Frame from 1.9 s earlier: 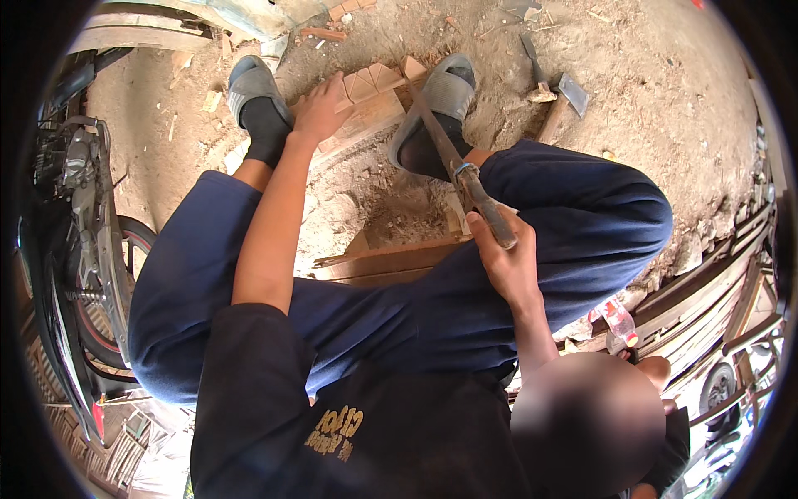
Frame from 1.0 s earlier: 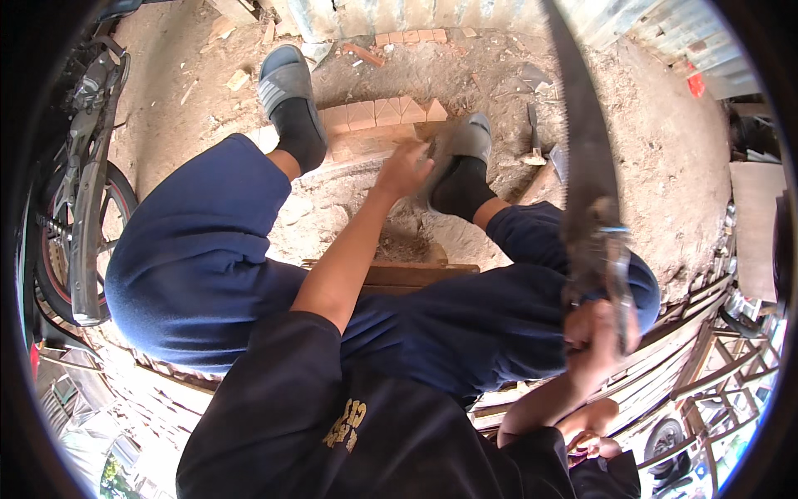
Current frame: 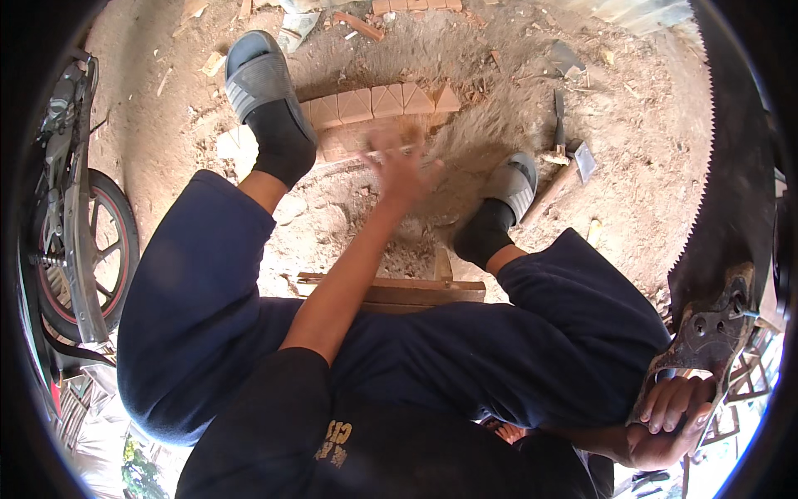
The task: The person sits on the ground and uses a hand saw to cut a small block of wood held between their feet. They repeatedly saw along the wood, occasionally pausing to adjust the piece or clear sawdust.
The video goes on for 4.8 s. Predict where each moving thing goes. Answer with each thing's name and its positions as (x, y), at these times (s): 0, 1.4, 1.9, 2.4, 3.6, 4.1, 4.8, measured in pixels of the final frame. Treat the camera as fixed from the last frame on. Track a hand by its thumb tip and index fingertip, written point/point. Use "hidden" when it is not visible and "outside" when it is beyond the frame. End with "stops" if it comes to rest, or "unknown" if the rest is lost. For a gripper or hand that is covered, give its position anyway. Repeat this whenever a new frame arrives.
hand saw: (732, 225) (736, 225) (736, 228) (735, 224) (731, 234) (730, 230) (729, 242)
left hand: (439, 163)/(414, 126) (455, 172)/(431, 126) (455, 173)/(428, 130) (446, 165)/(420, 127) (410, 119)/(362, 103) (424, 116)/(378, 97) (487, 206)/(488, 175)

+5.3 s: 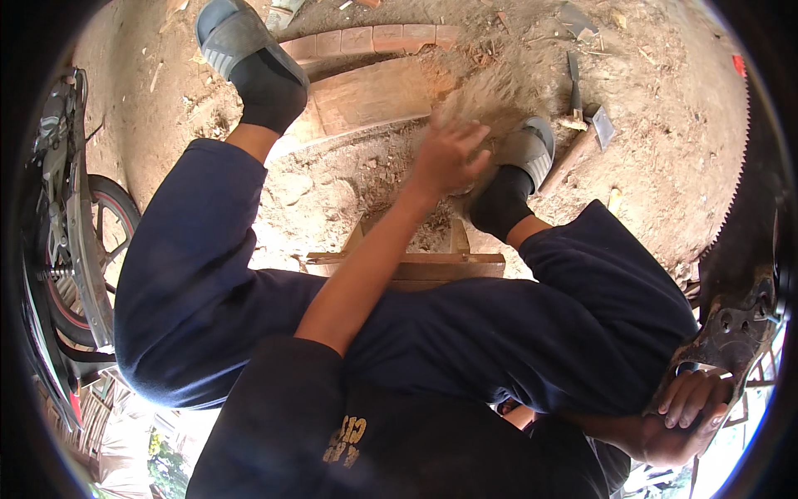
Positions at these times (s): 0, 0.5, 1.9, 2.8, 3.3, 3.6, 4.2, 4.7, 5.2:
hand saw: (761, 231) (756, 231) (743, 281) (744, 242) (734, 228) (734, 236) (651, 250) (493, 222) (485, 220)
notched wooden beam with pencil marks: (337, 44) (337, 44) (365, 9) (348, 106) (346, 100) (347, 98) (369, 95) (360, 96) (351, 94)
left hand: (481, 147)/(459, 112) (485, 161)/(477, 130) (348, 29)/outside (366, 112)/(363, 75) (371, 100)/(349, 70) (371, 95)/(344, 73) (368, 102)/(353, 67) (429, 99)/(417, 46) (425, 89)/(417, 56)
right hand: (718, 415)/(716, 380) (718, 413)/(716, 374) (697, 402)/(686, 386) (702, 406)/(691, 390) (704, 381)/(694, 367) (704, 371)/(693, 360) (640, 332)/(626, 341) (499, 316)/(504, 336) (487, 313)/(490, 331)

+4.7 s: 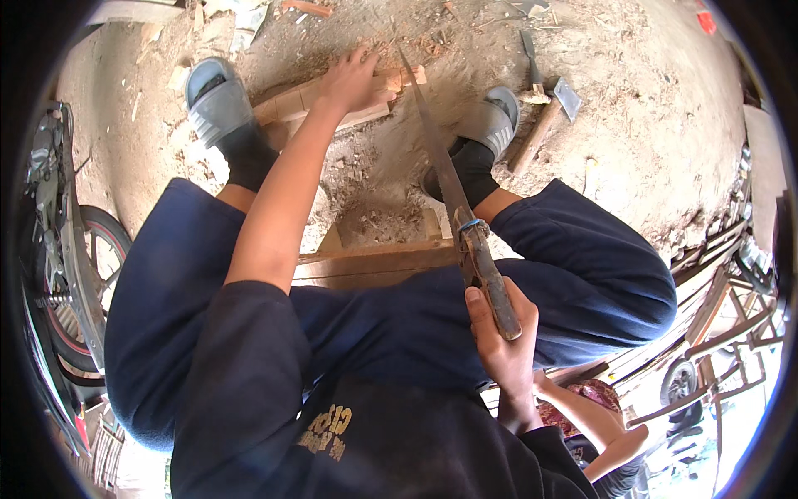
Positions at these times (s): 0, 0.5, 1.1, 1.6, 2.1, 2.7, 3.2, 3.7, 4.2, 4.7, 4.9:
hand saw: (451, 193) (444, 193) (439, 192) (447, 215) (451, 217) (436, 184) (440, 180) (434, 188) (443, 178) (451, 200) (439, 201)
notched wooden beam with pencil marks: (318, 95) (313, 94) (312, 95) (311, 92) (313, 91) (304, 99) (302, 95) (307, 93) (305, 94) (302, 101) (302, 105)
left hand: (392, 96)/(375, 46) (387, 86)/(377, 57) (390, 89)/(377, 67) (393, 90)/(378, 68) (394, 89)/(380, 64) (386, 91)/(376, 64) (358, 96)/(337, 75) (377, 95)/(362, 65) (378, 95)/(362, 60) (378, 99)/(362, 73) (382, 102)/(367, 83)
right hand: (470, 289)/(480, 311) (457, 287)/(464, 307) (449, 283)/(460, 303) (453, 307)/(465, 327) (451, 302)/(462, 318) (452, 264)/(459, 284) (447, 256)/(454, 274) (436, 266)/(445, 284) (461, 270)/(472, 292) (471, 290)/(479, 309) (456, 290)/(464, 311)

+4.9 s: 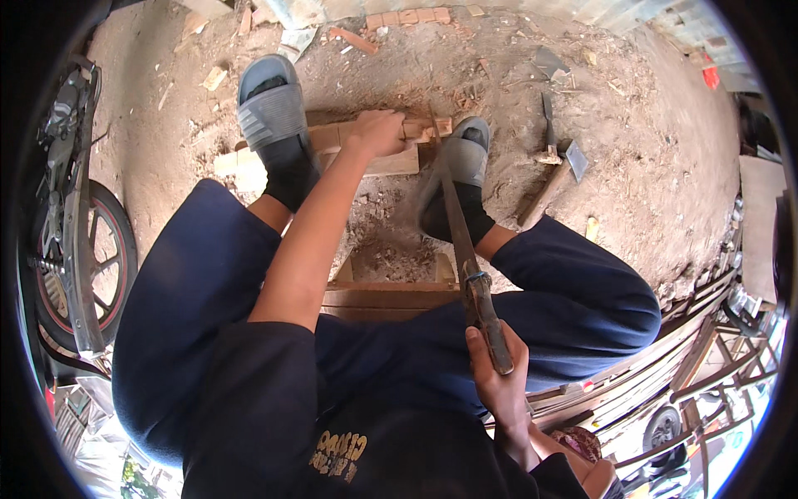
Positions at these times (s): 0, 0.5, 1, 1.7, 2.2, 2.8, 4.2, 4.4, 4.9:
hand saw: (463, 247) (458, 232) (456, 239) (460, 232) (467, 226) hidden (469, 232) (464, 234) (468, 239)
left hand: (407, 146)/(395, 125) (409, 144)/(397, 121) (408, 145)/(394, 123) (380, 127)/(384, 96) unknown
right hand: (472, 328)/(477, 347) (470, 317)/(476, 336) (461, 317)/(466, 334) (472, 311)/(474, 325) (484, 291)/(486, 302) (418, 247)/(421, 249) (490, 304)/(489, 314) (476, 310)/(480, 325) (474, 316)/(482, 335)

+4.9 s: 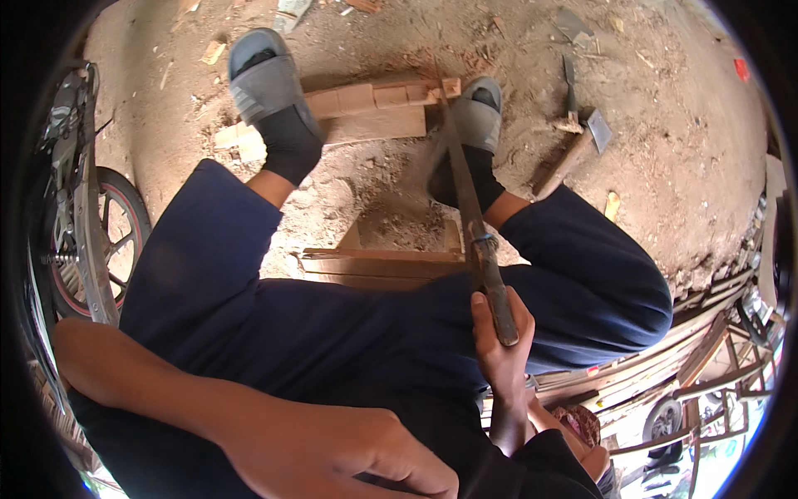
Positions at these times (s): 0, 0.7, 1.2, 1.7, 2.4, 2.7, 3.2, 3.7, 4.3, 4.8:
hand saw: (471, 212) (463, 210) (504, 255) (477, 220) (473, 265) (474, 254) (459, 235) (474, 245) (478, 257) (477, 223)
left hand: outside (417, 259)/(395, 255) (407, 106)/(392, 80) (418, 105)/(409, 72) (419, 103)/(398, 74) (421, 103)/(399, 74) stops
right hand: (474, 295)/(481, 315) (459, 293)/(462, 308) (497, 359)/(500, 372) (480, 304)/(484, 325) (463, 354)/(472, 370) (463, 343)/(470, 360) (451, 311)/(461, 330) (463, 322)/(469, 341) (463, 343)/(469, 356) (465, 301)/(473, 323)

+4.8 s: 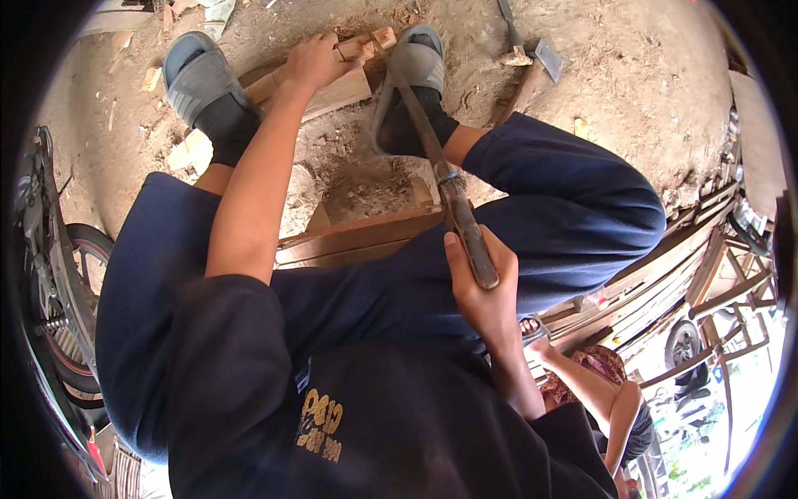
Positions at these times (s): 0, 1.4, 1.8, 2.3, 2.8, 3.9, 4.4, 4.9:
hand saw: (439, 165) (444, 192) (444, 171) (427, 149) (453, 189) (457, 190) (446, 184) (432, 159)
left hand: (363, 68)/(333, 47) (346, 95)/(342, 42) (346, 97)/(343, 42) (359, 92)/(346, 44) (366, 75)/(344, 47) stops
right hand: (446, 250)/(461, 273) (466, 286)/(479, 306) (454, 250)/(465, 270) (449, 234)/(463, 258) (473, 284)/(484, 302) (485, 288)/(495, 308) (467, 269)/(477, 290) (457, 258)/(464, 270)

